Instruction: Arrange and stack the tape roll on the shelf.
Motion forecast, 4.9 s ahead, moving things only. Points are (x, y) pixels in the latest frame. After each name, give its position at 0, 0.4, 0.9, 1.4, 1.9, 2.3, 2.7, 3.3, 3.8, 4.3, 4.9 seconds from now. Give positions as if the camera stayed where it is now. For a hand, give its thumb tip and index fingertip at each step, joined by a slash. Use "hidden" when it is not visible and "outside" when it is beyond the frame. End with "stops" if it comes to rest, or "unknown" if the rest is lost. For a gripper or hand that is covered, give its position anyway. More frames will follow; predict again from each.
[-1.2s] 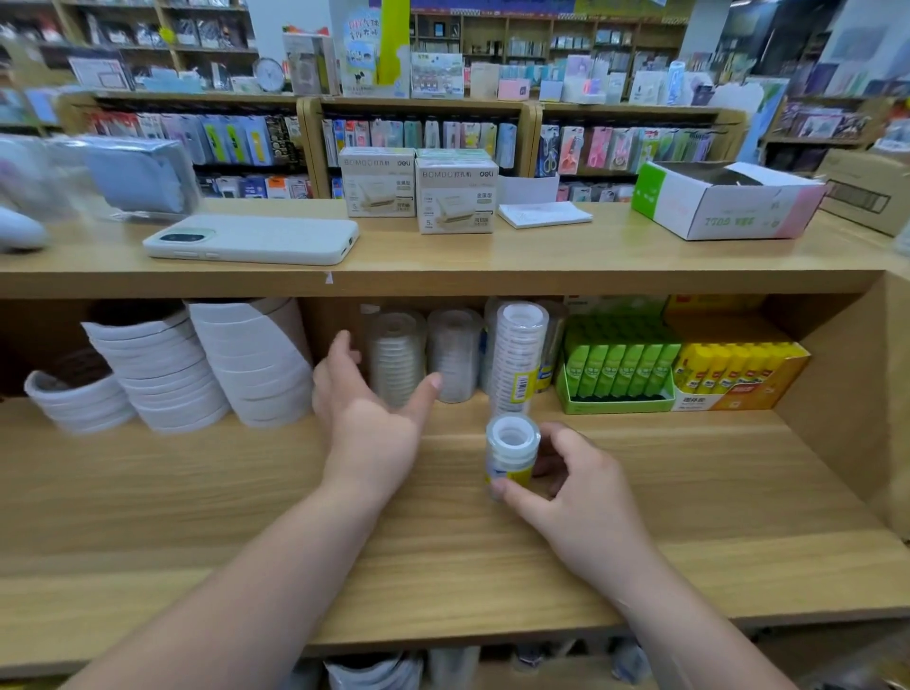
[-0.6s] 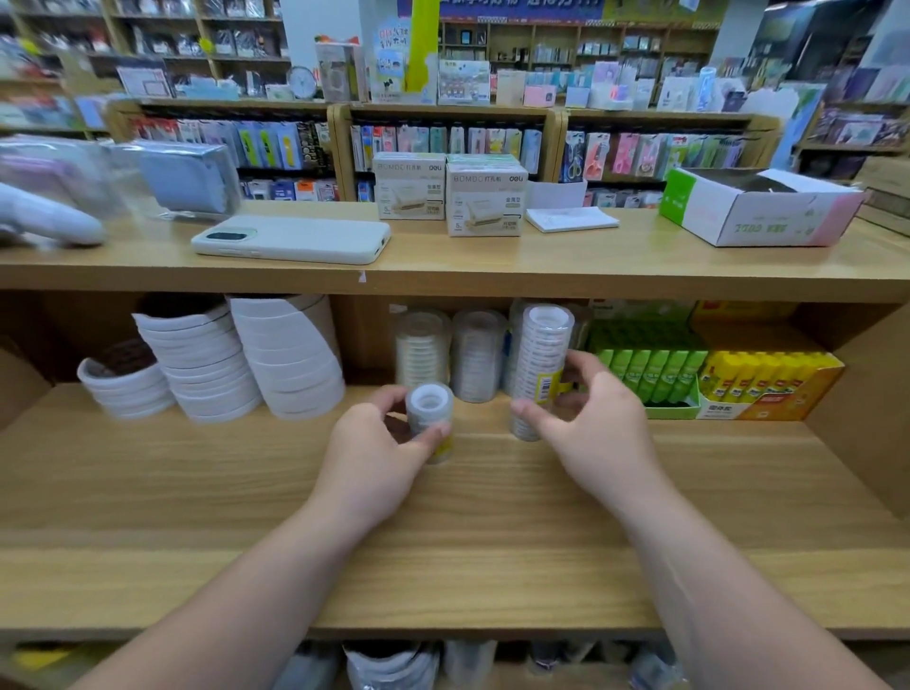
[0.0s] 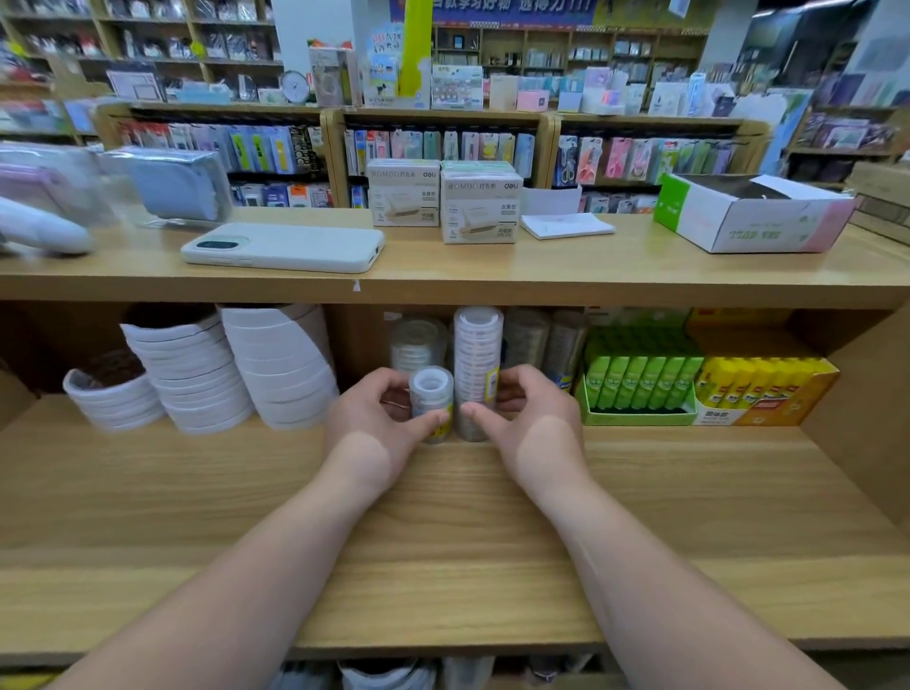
short stack of clear tape rolls with yellow label: (432, 401) (432, 402) (469, 400) (462, 398) (509, 390) (511, 391) (510, 394) (509, 393) (501, 394) (479, 397) (490, 403)
tall stack of clear tape rolls: (476, 371) (478, 371) (553, 369) (554, 365) (555, 364) (556, 365) (556, 366) (556, 366) (546, 367) (524, 370) (536, 370)
wide stack of yellowish clear tape rolls: (417, 354) (417, 354) (417, 354) (417, 354) (417, 354) (417, 354) (417, 354) (417, 366) (409, 363) (388, 364) (388, 365)
wide stack of grayish clear tape rolls: (476, 357) (476, 357) (476, 357) (476, 357) (476, 357) (476, 357) (476, 357) (476, 357) (470, 363) (452, 363) (459, 352)
slim stack of clear tape rolls: (523, 344) (523, 344) (523, 344) (523, 344) (523, 344) (523, 344) (523, 344) (523, 344) (516, 338) (494, 339) (503, 347)
left hand: (446, 420)/(423, 393) (448, 421)/(421, 398) (480, 413)/(451, 400) (471, 412)/(450, 397) (525, 402)/(490, 395) (525, 411)/(485, 401) (489, 418)/(377, 347) (494, 403)/(381, 359) (496, 403)/(367, 354) (470, 404)/(350, 358) (515, 414)/(494, 357)
right hand: (460, 409)/(488, 391) (458, 422)/(486, 393) (534, 405)/(557, 405) (548, 398)/(567, 395) (550, 400)/(567, 405) (546, 400)/(564, 406) (552, 390)/(612, 329) (547, 388)/(598, 334) (539, 392)/(582, 347) (515, 392)/(564, 340) (547, 386)/(559, 349)

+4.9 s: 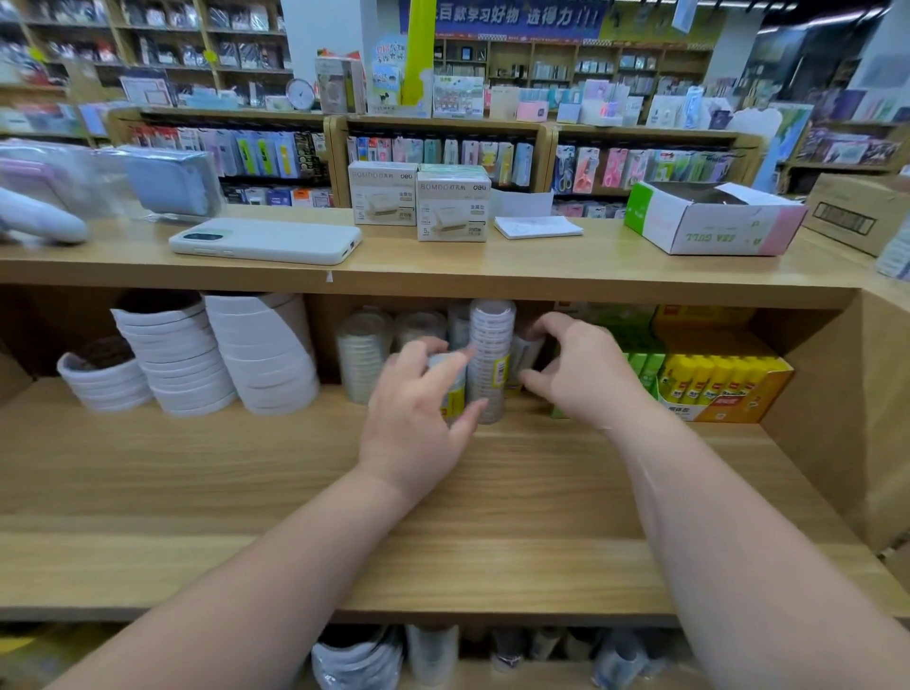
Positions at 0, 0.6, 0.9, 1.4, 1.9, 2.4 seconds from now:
tall stack of clear tape rolls: (489, 360) (489, 360) (490, 360) (507, 350) stops
medium stack of tape rolls with blue and yellow label: (525, 354) (470, 407) (397, 394) (412, 376) stops
left hand: (478, 401)/(461, 348) (481, 421)/(466, 389) (412, 399)/(388, 379) (431, 385)/(401, 370) (423, 399)/(394, 372) (413, 403)/(360, 363)
right hand: (513, 378)/(527, 343) (481, 363)/(516, 348) (474, 383)/(507, 354) (499, 358)/(524, 369) (499, 389)/(510, 350) (481, 400)/(483, 361)

